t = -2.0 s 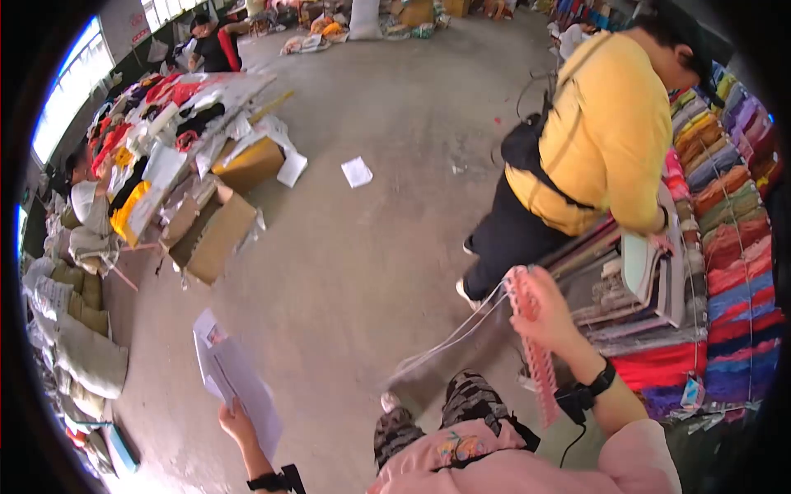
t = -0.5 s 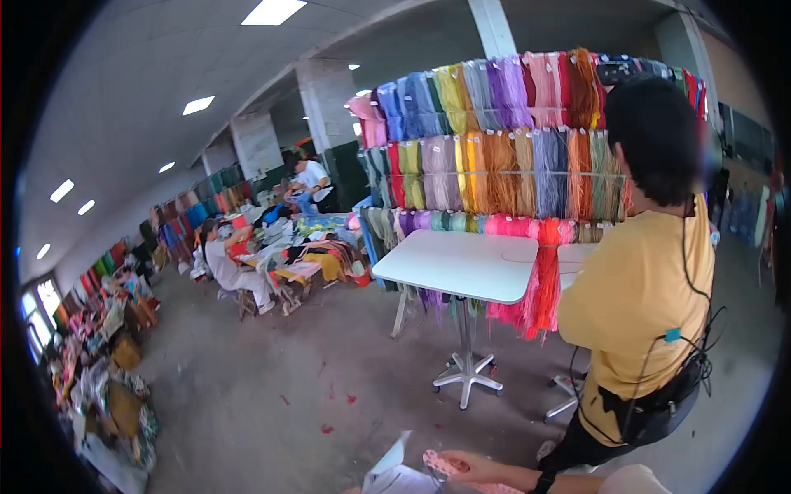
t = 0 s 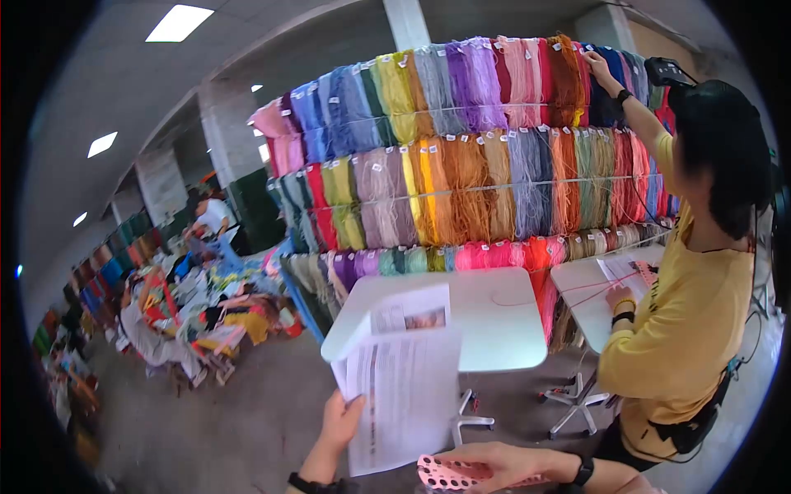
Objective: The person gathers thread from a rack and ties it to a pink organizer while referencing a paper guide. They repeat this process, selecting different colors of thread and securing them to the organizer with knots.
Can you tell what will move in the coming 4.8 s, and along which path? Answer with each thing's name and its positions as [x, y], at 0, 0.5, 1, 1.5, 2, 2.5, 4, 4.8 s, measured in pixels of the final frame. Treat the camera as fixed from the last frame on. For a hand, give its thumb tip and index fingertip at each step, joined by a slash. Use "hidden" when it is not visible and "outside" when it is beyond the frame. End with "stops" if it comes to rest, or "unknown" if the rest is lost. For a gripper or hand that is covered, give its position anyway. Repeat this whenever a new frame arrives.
printed paper guide sheets: [402, 383] [428, 342] [419, 325] stops
pink perforated thread organizer: [476, 473] [457, 300] [476, 311] stops
left hand: [362, 399]/[363, 388] [390, 322]/[392, 314] [394, 287]/[394, 287] [442, 94]/[438, 93] [436, 76]/[440, 78] [337, 295]/[338, 300] [271, 333]/[273, 338] [434, 291]/[441, 294]
right hand: [470, 489]/[443, 459] [443, 291]/[449, 281] [461, 306]/[464, 294] [488, 298]/[488, 292] [492, 293]/[491, 289] [475, 276]/[472, 274] [264, 204]/[258, 212] [463, 272]/[460, 270]

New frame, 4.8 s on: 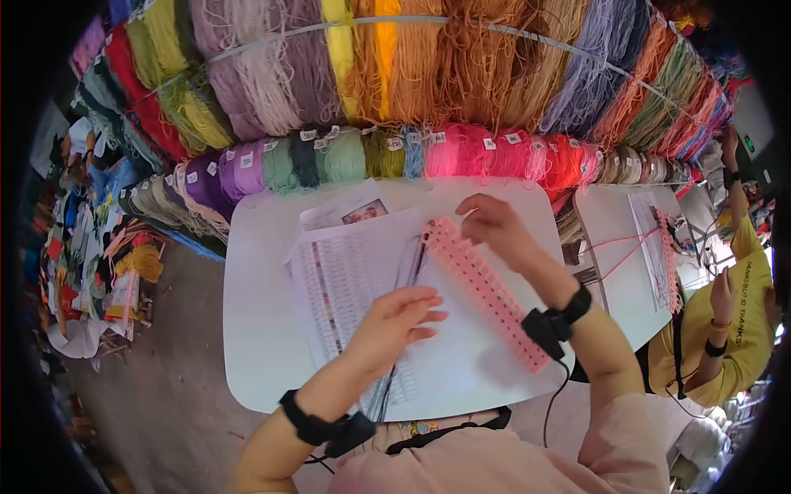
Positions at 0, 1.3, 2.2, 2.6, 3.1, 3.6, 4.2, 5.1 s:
pink perforated thread organizer: [484, 294] [476, 311] stops
gray thread strand: hidden [407, 259] [323, 332] [358, 306] stops
left hand: [423, 305]/[432, 296] [419, 261]/[422, 260] [207, 381]/[205, 377] [341, 318]/[341, 293] [345, 317]/[341, 287] stops
right hand: [468, 224]/[461, 218] [465, 257]/[459, 249] [451, 289]/[441, 269] [451, 290]/[441, 271] [451, 290]/[440, 272] [451, 290]/[439, 272] [460, 277]/[443, 256] [461, 277]/[441, 256]

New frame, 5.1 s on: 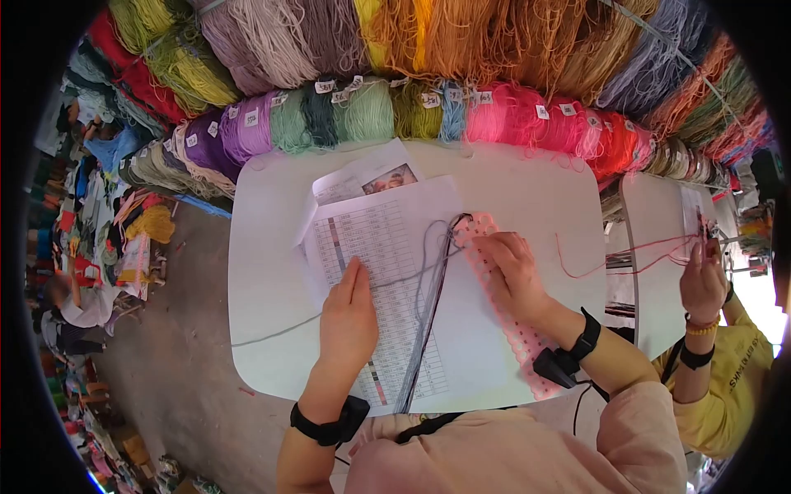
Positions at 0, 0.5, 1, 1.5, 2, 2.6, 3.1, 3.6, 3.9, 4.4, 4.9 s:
right hand: [499, 268]/[480, 243] [500, 269]/[482, 249] [496, 269]/[479, 251] [498, 267]/[481, 250] [503, 268]/[487, 238] [501, 266]/[482, 240] [498, 269]/[479, 246] [495, 267]/[479, 245] [496, 266]/[478, 245] [487, 262]/[473, 241] [540, 315]/[535, 294]

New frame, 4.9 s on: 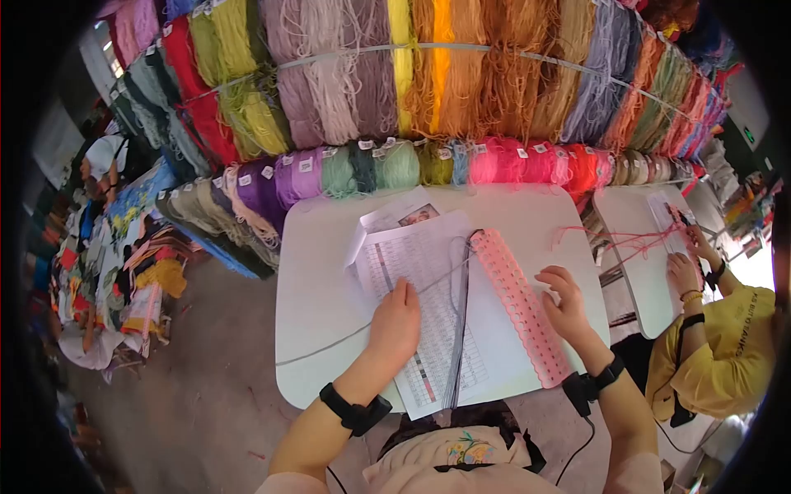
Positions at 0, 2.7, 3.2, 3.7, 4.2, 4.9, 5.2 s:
printed paper guide sheets: [430, 309] [430, 309] [430, 309] [430, 309] [430, 309] [490, 304] [537, 296]
pink perforated thread organizer: [520, 309] [520, 309] [520, 309] [520, 309] [520, 309] [527, 296] [552, 301]
gray thread strand: [368, 326] [368, 326] [368, 326] [368, 326] [368, 326] [436, 304] [485, 311]
gray thread strand: hidden hidden [276, 239] [464, 421] [612, 313] [685, 266] [685, 266]

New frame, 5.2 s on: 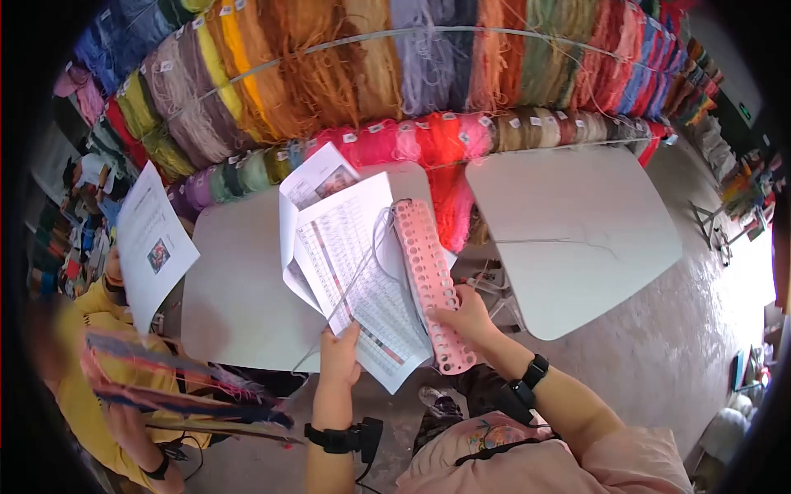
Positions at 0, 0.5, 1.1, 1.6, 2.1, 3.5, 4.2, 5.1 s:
printed paper guide sheets: [361, 278] [528, 237] [544, 215] stops
pink perforated thread organizer: [431, 287] [563, 262] [563, 262] [590, 252] [592, 253] [593, 254] [588, 260] [588, 259]
gray thread strand: [346, 294] [501, 256] stops
gray thread strand: [550, 241] [550, 241] [550, 241] [550, 241] [550, 241] [642, 163] [643, 173] [632, 168]
left hand: [358, 325]/[353, 309] [532, 272]/[527, 262] [601, 231]/[598, 236] [591, 206]/[590, 207] [586, 195]/[588, 196] [587, 194]/[588, 196] [585, 195]/[586, 196] [600, 200]/[596, 195]
right hand: [436, 309]/[449, 294] [621, 241]/[614, 240] [650, 164]/[643, 161] [593, 192]/[590, 186] [595, 189]/[592, 179] [587, 189]/[587, 188] [593, 189]/[590, 190] [599, 197]/[595, 192]

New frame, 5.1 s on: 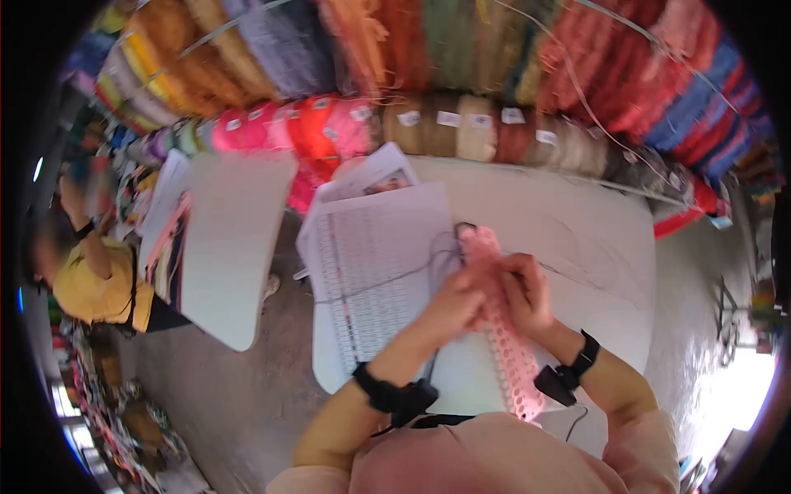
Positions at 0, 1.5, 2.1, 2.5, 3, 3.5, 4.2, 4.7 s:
pink perforated thread organizer: [506, 324] [482, 314] [490, 319] [489, 281] [487, 262] [487, 267] [487, 269] [497, 320]
gray thread strand: [581, 266] [384, 304] stops
blue-gray thread strand: hidden hidden hidden hidden hidden outside [264, 106] [396, 355]
left hand: [487, 287]/[497, 272] [354, 301]/[349, 269] [357, 303]/[353, 270] [290, 109]/[287, 112] outside outside outside [367, 373]/[365, 359]
right hand: [508, 275]/[503, 265] [477, 287]/[473, 267] [481, 287]/[479, 267] [481, 292]/[482, 272] [486, 290]/[484, 274] [483, 288]/[483, 273] [483, 283]/[481, 269] [432, 370]/[411, 365]

